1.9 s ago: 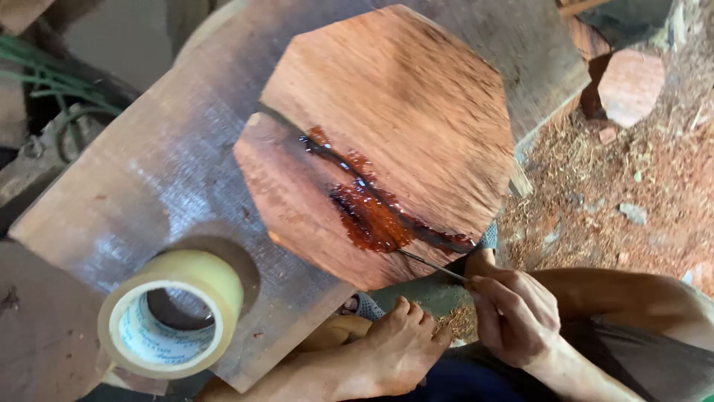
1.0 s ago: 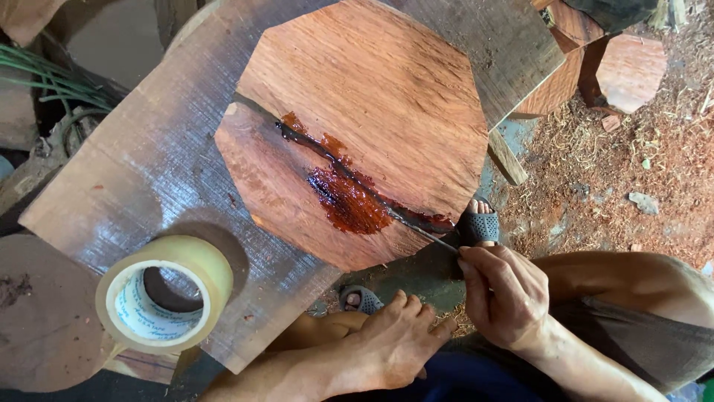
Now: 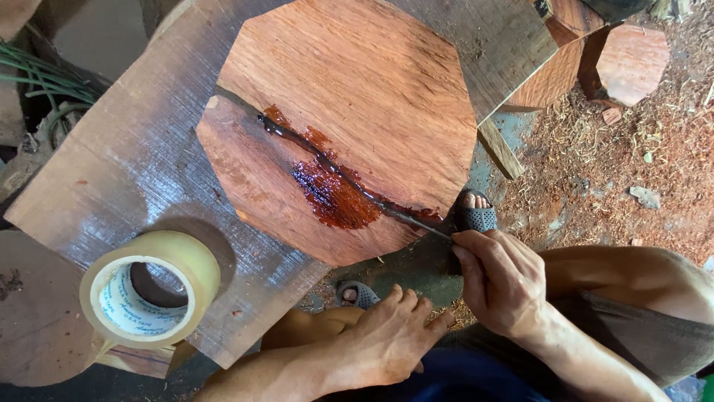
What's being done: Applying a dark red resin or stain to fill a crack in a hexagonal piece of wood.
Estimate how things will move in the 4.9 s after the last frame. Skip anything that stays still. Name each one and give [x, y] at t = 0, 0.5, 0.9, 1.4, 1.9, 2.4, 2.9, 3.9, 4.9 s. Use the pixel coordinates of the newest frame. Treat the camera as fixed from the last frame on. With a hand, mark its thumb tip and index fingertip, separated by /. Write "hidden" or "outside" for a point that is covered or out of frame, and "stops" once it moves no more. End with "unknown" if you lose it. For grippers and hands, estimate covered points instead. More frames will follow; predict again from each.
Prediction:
thin metal rod: [424, 226] [432, 223] [439, 228] [448, 236] [452, 240] [460, 245] [449, 245] [446, 220] [445, 215]
left hand: [421, 366]/[449, 312] [423, 363]/[452, 309] [400, 356]/[419, 305] [383, 322]/[413, 287] [381, 303]/[404, 280] [380, 291]/[397, 274] [381, 292]/[401, 273] [418, 359]/[440, 299] [420, 355]/[440, 295]
right hand: [461, 245]/[462, 237] [473, 243]/[472, 232] [448, 249]/[448, 236] [472, 265]/[483, 248] [482, 269]/[484, 251] [487, 269]/[492, 255] [479, 268]/[479, 252] [482, 234]/[473, 225] [473, 227]/[468, 214]

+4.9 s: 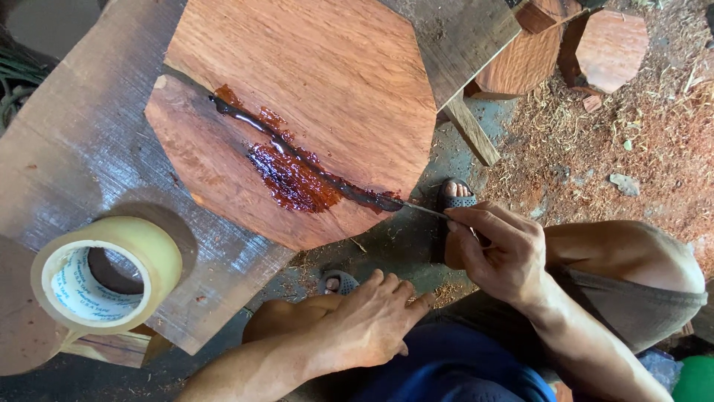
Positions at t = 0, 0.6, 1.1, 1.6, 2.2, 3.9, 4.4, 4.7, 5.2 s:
thin metal rod: [430, 211] [430, 211] [430, 212] [446, 208] [558, 210] hidden hidden hidden [503, 166]
left hand: [407, 354]/[427, 293] [407, 352]/[430, 291] [408, 350]/[430, 290] [410, 351]/[428, 290] [413, 324]/[410, 275] [406, 289]/[401, 261] [404, 292]/[400, 259] [404, 292]/[399, 262] [419, 297]/[411, 274]
right hand: [458, 223]/[453, 210] [455, 221]/[453, 214] [455, 222]/[454, 216] [495, 221]/[485, 216] [589, 208]/[581, 196] unknown

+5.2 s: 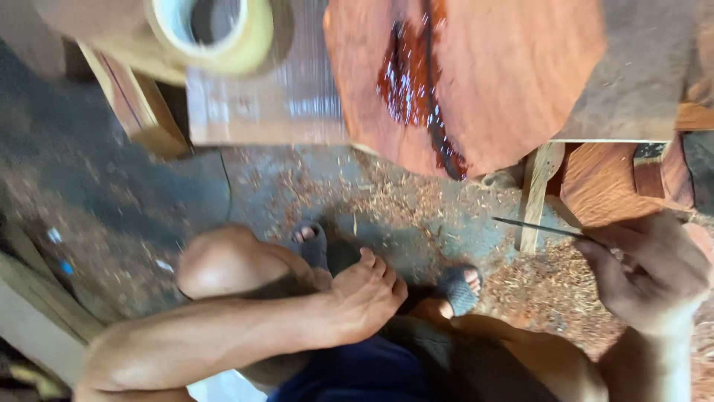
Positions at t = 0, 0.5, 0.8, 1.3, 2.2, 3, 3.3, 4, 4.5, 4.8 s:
thin metal rod: [547, 229] [695, 236] outside [586, 157] [472, 67] [492, 75] [484, 73] stops
left hand: [385, 305]/[392, 283] [380, 337]/[398, 295] [381, 344]/[415, 294] [378, 325]/[403, 295] [385, 336]/[412, 288] [397, 324]/[423, 274] [396, 323]/[424, 274] [412, 314]/[428, 292] [414, 316]/[425, 293] [408, 317]/[421, 292]
right hand: [588, 243]/[597, 232] [694, 341]/outside outside [621, 179]/[614, 174] [518, 107]/[520, 74] [502, 113]/[548, 67] [515, 104]/[565, 58] [581, 110]/[612, 79] [560, 101]/[577, 75] [583, 93]/[601, 72]

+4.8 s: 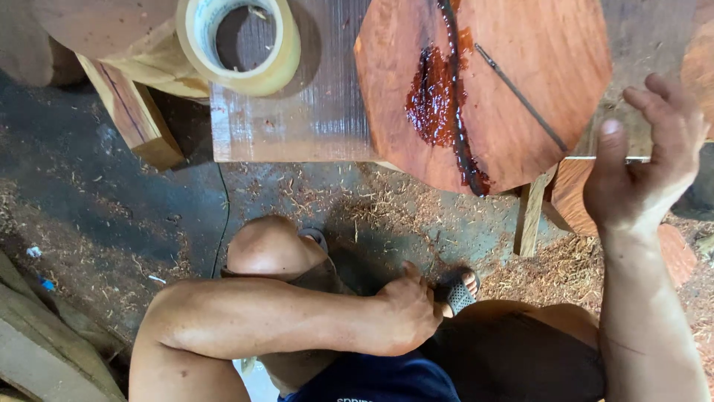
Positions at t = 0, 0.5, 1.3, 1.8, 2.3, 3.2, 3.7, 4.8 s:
thin metal rod: [520, 97] [520, 97] [539, 97] hidden hidden [522, 267] [519, 261] [503, 287]
flat wooden stick: [530, 212] [530, 212] [530, 212] [530, 212] [530, 212] [530, 212] [549, 174] [517, 369]
left hand: [417, 327]/[429, 301] [413, 322]/[423, 295] [407, 305]/[416, 280] [419, 295]/[430, 271] [479, 318]/[480, 296] [515, 310]/[529, 295] [525, 287]/[534, 281] [496, 320]/[526, 296]
right hand: [604, 122]/[623, 104] [629, 118]/[631, 98] [575, 137]/[572, 131] [586, 123]/[575, 133] [615, 203]/[622, 217] [572, 191]/[617, 170] [522, 193]/[558, 169] [492, 297]/[515, 300]

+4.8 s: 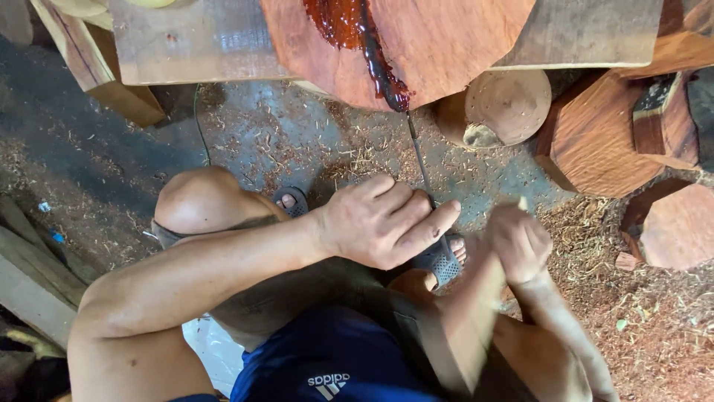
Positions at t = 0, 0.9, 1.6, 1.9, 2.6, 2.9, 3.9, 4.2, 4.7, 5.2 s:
thin metal rod: [427, 184] [418, 177] [413, 175] [415, 174] [414, 173] [411, 171] [409, 170] [401, 160] [406, 165] [406, 167]
cracked polygonal wood slab: [396, 42] [396, 42] [396, 42] [396, 42] [396, 42] [396, 42] [396, 42] [378, 55] [394, 53] [402, 52]
flat wooden stick: [477, 301] [476, 293] [436, 264] [465, 297] [520, 287] [487, 238] [417, 71] hidden hidden hidden
left hand: [430, 229]/[456, 198] [427, 229]/[444, 197] [426, 240]/[438, 200] [420, 224]/[439, 197] [416, 224]/[441, 198] [419, 225]/[436, 196] [441, 254]/[440, 208] [446, 253]/[433, 207] [443, 254]/[430, 216] [437, 258]/[427, 219]
right hand: [466, 237]/[488, 238] [478, 216]/[497, 214] [488, 221]/[506, 217] [495, 244]/[526, 237] [496, 205]/[507, 198] [496, 183]/[507, 183] [481, 114]/[499, 97] [460, 57]/[432, 72] [466, 59]/[451, 97] [469, 61]/[454, 93]

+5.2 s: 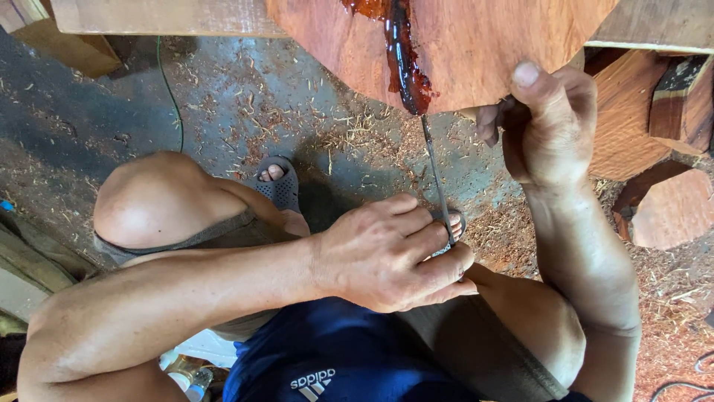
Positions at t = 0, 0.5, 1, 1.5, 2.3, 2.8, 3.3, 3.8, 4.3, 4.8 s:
thin metal rod: [440, 188] [439, 190] [439, 190] [440, 189] [435, 194] [442, 194] [431, 197] [434, 192] [435, 189] [422, 199]
cracked polygonal wood slab: [441, 45] [443, 43] [447, 40] [447, 40] [449, 41] [449, 39] [448, 42] [460, 39] [452, 37] [461, 41]
left hand: [468, 294]/[462, 252] [465, 294]/[460, 254] [460, 295]/[458, 253] [468, 294]/[462, 253] [455, 297]/[450, 257] [472, 297]/[461, 259] [449, 299]/[442, 263] [454, 297]/[449, 259] [463, 298]/[458, 252] [427, 286]/[431, 254]
right hand: [530, 72]/[498, 103] [530, 75]/[499, 108] [535, 77]/[509, 120] [532, 76]/[518, 128] [528, 83]/[504, 122] [527, 81]/[507, 123] [529, 83]/[506, 116] [533, 83]/[505, 119] [530, 89]/[501, 115] [525, 91]/[506, 127]

